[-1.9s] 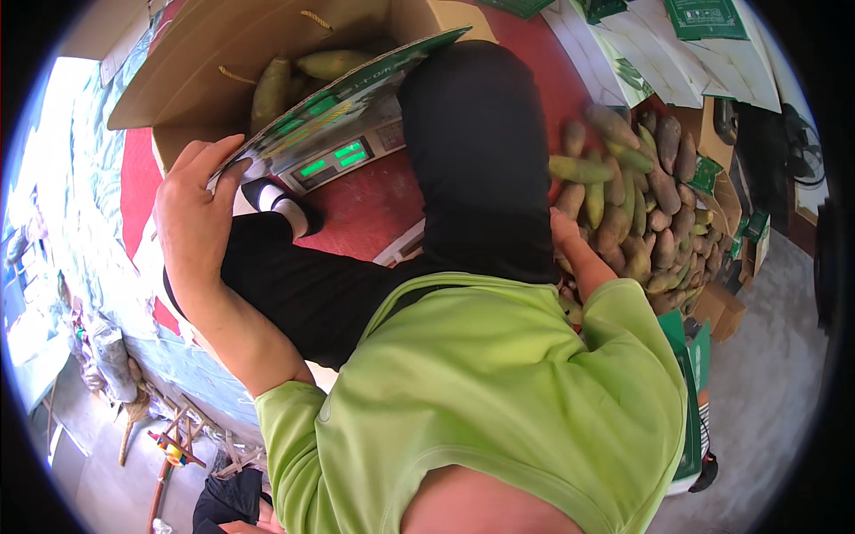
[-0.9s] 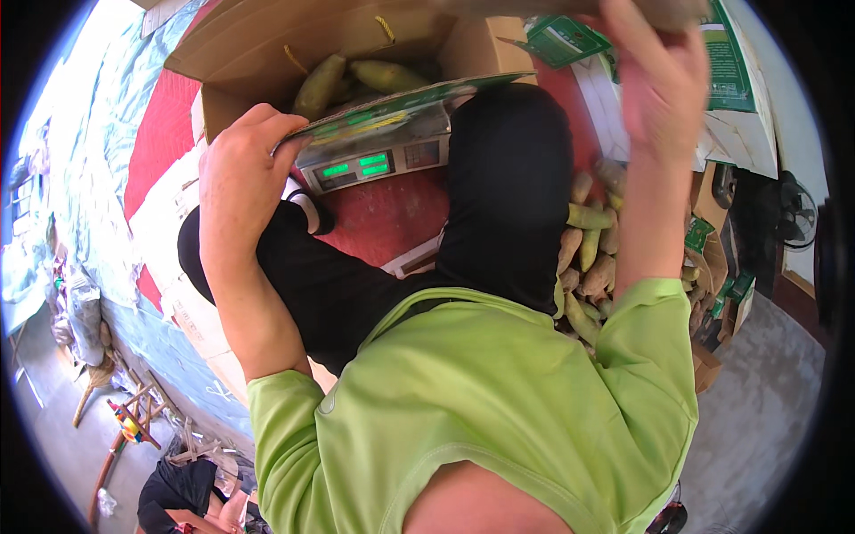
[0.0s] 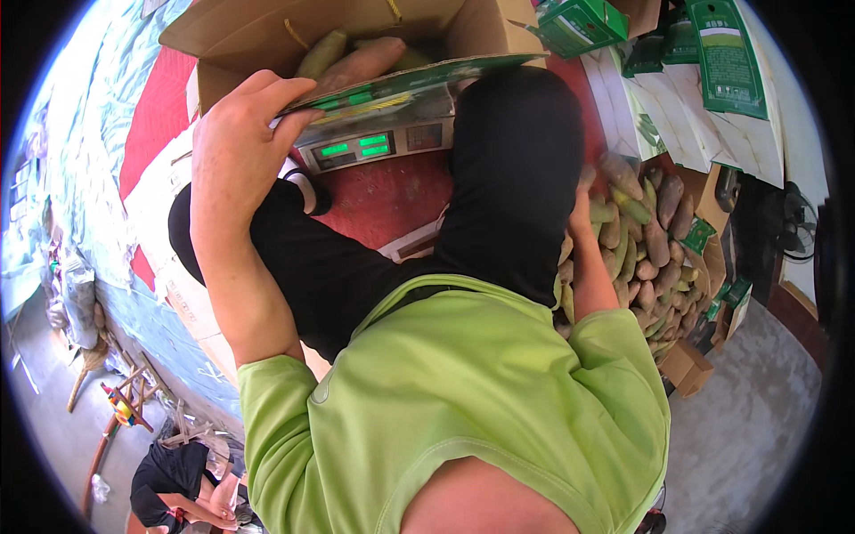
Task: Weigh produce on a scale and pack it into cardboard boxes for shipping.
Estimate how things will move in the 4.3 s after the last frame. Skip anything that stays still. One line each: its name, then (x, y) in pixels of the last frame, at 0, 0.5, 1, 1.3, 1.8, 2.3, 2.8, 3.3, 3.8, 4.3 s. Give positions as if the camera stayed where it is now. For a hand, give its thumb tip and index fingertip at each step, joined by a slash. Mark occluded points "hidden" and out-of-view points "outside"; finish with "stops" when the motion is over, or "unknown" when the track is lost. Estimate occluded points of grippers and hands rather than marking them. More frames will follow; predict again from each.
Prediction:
cardboard gift box with rope handles: (354, 56) (379, 54) (417, 45) (414, 42) (401, 38) (387, 21) (346, 7) (262, 18) (87, 146) (156, 295)
small pale green radish: hidden hidden hidden hidden hidden hidden (519, 10) (511, 10) (503, 10) (495, 11)
left hand: (301, 114)/(301, 86) (294, 119)/(299, 90) (288, 119)/(292, 89) (301, 114)/(306, 83) (308, 118)/(306, 85) (298, 121)/(302, 86) (301, 120)/(303, 111) (272, 128)/(270, 131) (148, 225)/(147, 226) (163, 362)/(167, 363)
right hand: (555, 187)/(556, 178) (523, 215)/(521, 210) (514, 232)/(516, 228) (542, 233)/(543, 230) (557, 206)/(561, 191) (553, 212)/(553, 196) (566, 25)/(569, 7) outside outside (141, 238)/(139, 234)

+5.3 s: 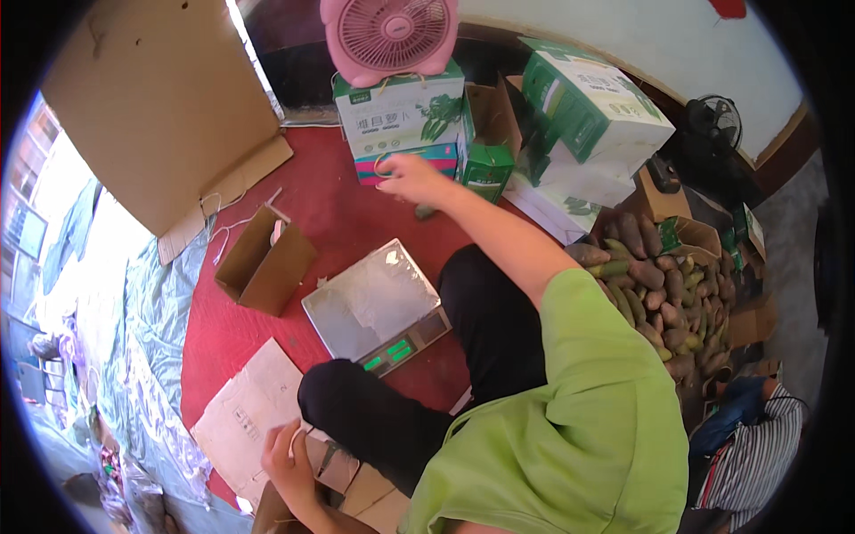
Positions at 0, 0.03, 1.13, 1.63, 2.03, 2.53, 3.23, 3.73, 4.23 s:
cardboard gift box with green side flaps: (594, 104) (594, 104) (595, 109) (599, 112) (626, 108) (418, 101) (349, 274) (375, 254) (392, 250)
left hand: (302, 439)/(295, 427) (308, 424)/(301, 411) (395, 334)/(392, 325) (393, 338)/(391, 327) (385, 337)/(383, 328) (332, 316)/(292, 273) (352, 337)/(357, 325) (349, 333)/(354, 318) (343, 333)/(349, 320)
right hand: (371, 197)/(370, 181) (393, 183)/(394, 165) (508, 96)/(539, 86) (523, 95)/(545, 93) (592, 79)/(598, 75) (578, 89)/(558, 83) (429, 220)/(432, 226) (534, 301)/(536, 299) (515, 360)/(520, 349)

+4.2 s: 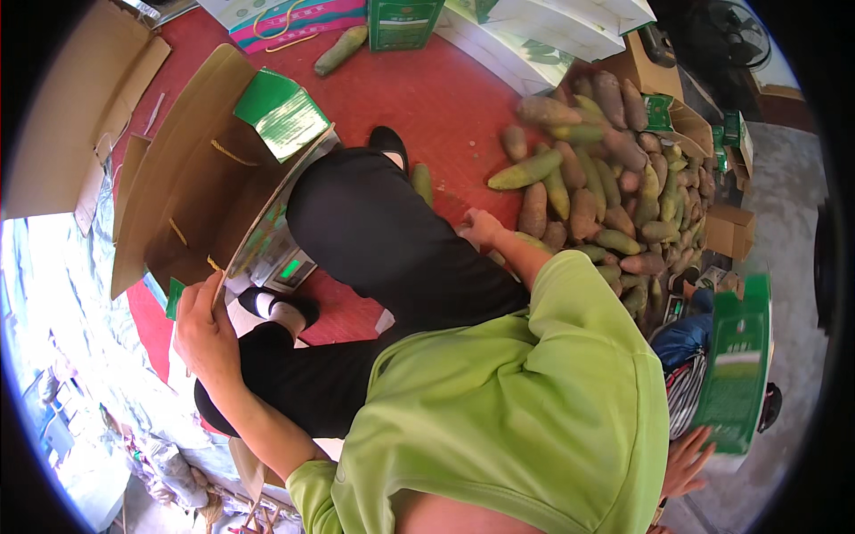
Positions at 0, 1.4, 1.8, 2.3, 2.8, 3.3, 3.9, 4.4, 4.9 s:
cardboard gift box with green side flaps: (220, 180) (221, 208) (206, 212) (221, 210) (218, 202) (220, 210) (207, 217) (214, 221) (219, 217)
green radish: hidden (246, 56) (213, 234) (224, 238) (236, 242) (247, 245) stops
yellow-green radish: hidden hidden hidden hidden hidden (530, 240) (517, 130) (202, 111) (276, 215)
left hand: (215, 295)/(216, 276) (219, 298)/(221, 276) (222, 300)/(225, 280) (220, 304)/(219, 280) (217, 299)/(215, 281) (223, 301)/(222, 281) (225, 299)/(224, 282) (235, 307)/(236, 285) (226, 311)/(227, 287)
right hand: (460, 233)/(467, 217) (255, 6)/outside (226, 242)/(186, 222) (235, 110)/(216, 91) (508, 214)/(508, 196) (531, 250)/(531, 230) (508, 146)/(515, 116) (170, 146)/(132, 100) (221, 190)/(193, 172)

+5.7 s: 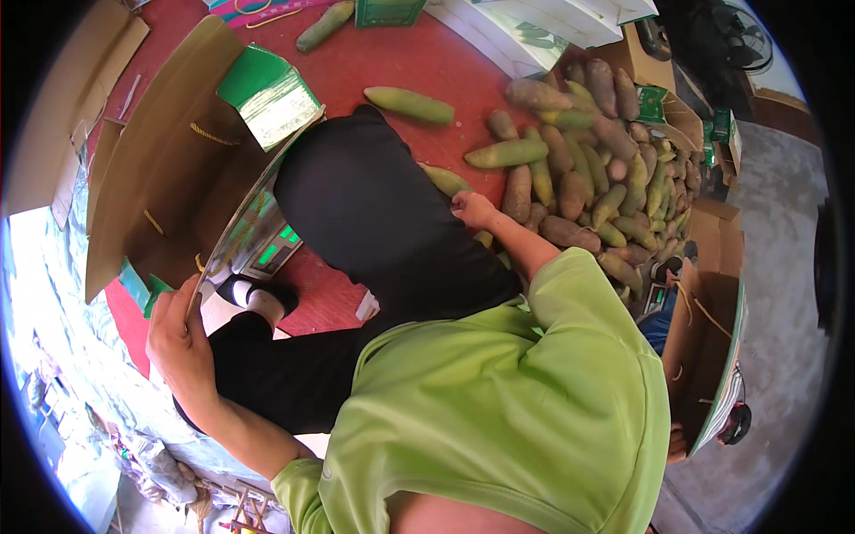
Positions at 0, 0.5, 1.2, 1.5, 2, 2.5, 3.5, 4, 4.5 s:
cardboard gift box with green side flaps: (194, 174) (199, 170) (184, 200) (183, 206) (182, 208) (198, 182) (208, 174) (188, 195) (179, 201)
dark green radish: (446, 182) (461, 196) (464, 129) (465, 82) (140, 172) (223, 156) stops
long green radish: (409, 104) (409, 104) (409, 104) (409, 104) (409, 104) (409, 104) (426, 97) (425, 50) (223, 48)
right hand: (451, 212)/(454, 200) (437, 175)/(443, 147) (465, 173)/(465, 159) (460, 90)/(465, 58) (160, 171)/(137, 160) (266, 21)/(255, 4) (420, 129)/(445, 113) (462, 50)/(454, 62) outside/(270, 24)

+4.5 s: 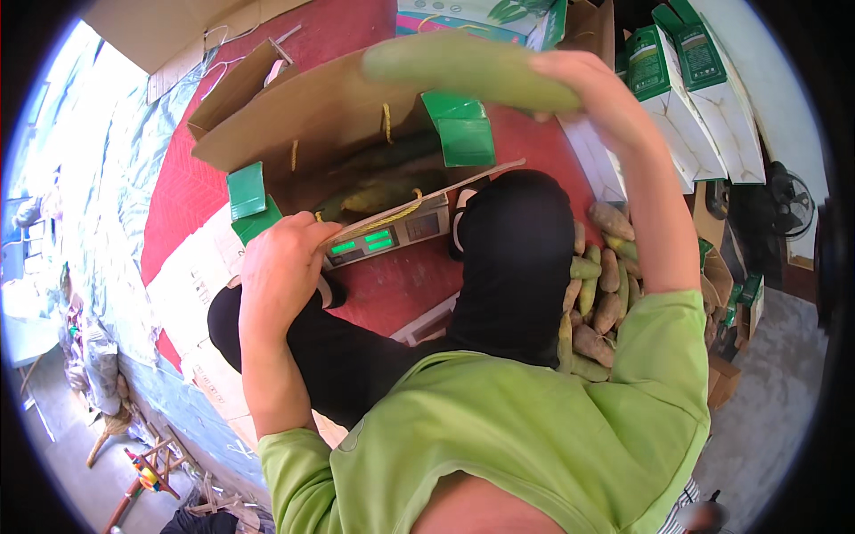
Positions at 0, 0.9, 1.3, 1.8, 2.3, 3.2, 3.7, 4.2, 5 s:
cardboard gift box with green side flaps: (354, 154) (377, 152) (373, 143) (372, 148) (364, 153) (356, 158) (358, 160) (382, 147) (380, 147)
long green radish: (470, 73) (359, 172) stops
tapered yellow-green radish: (585, 268) (585, 268) (585, 268) (585, 268) (585, 268) (559, 49) (391, 191) stops
left hand: (325, 242)/(331, 230) (320, 242)/(328, 227) (312, 243)/(321, 224) (316, 250)/(325, 231) (320, 255)/(331, 234) (327, 251)/(335, 236) (322, 251)/(332, 233) (316, 242)/(322, 223) (314, 244)/(316, 223)
right hand: (533, 64)/(521, 88) (525, 103)/(511, 89) (539, 239)/(542, 228) (551, 259)/(549, 251) (550, 267)/(548, 261) (567, 78)/(582, 28) (405, 134)/(390, 97) (557, 229)/(561, 218) (571, 315)/(596, 308)

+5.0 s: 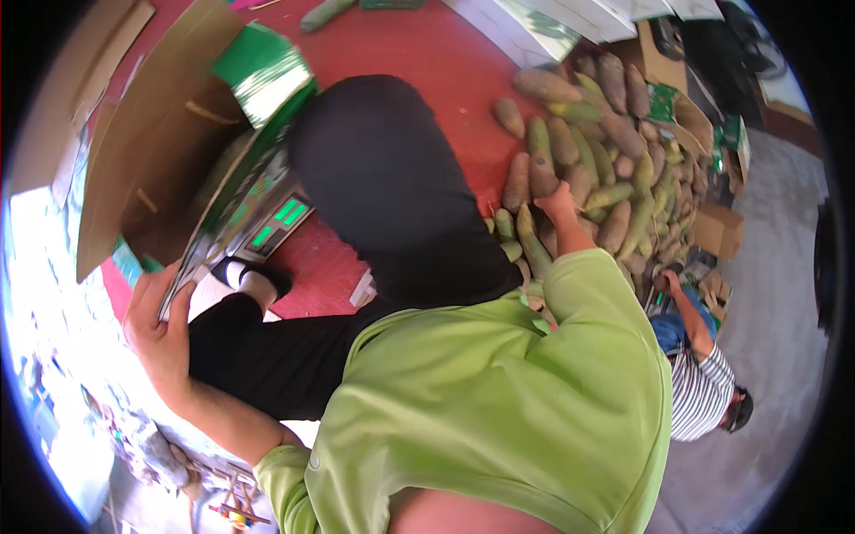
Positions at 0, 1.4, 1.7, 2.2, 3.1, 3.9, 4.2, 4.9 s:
cardboard gift box with green side flaps: (194, 154) (174, 197) (184, 193) (187, 169) (173, 188) (172, 200) stops
brown radish: (542, 178) (160, 198) (181, 248) stops
large reddish-brown radish: hidden hidden (556, 247) (556, 247) (529, 153) (150, 188) (216, 146) (216, 146)
left hand: (183, 288)/(173, 268) (196, 282)/(193, 267) (183, 288)/(180, 271) (176, 279)/(168, 262) (190, 283)/(182, 269) stops
right hand: (537, 201)/(564, 186) (160, 184)/(177, 135) (267, 50)/(256, 19) (533, 199)/(538, 174) (530, 165)/(540, 122) (148, 147)/(110, 76) (198, 79)/(171, 47) (497, 149)/(493, 136)

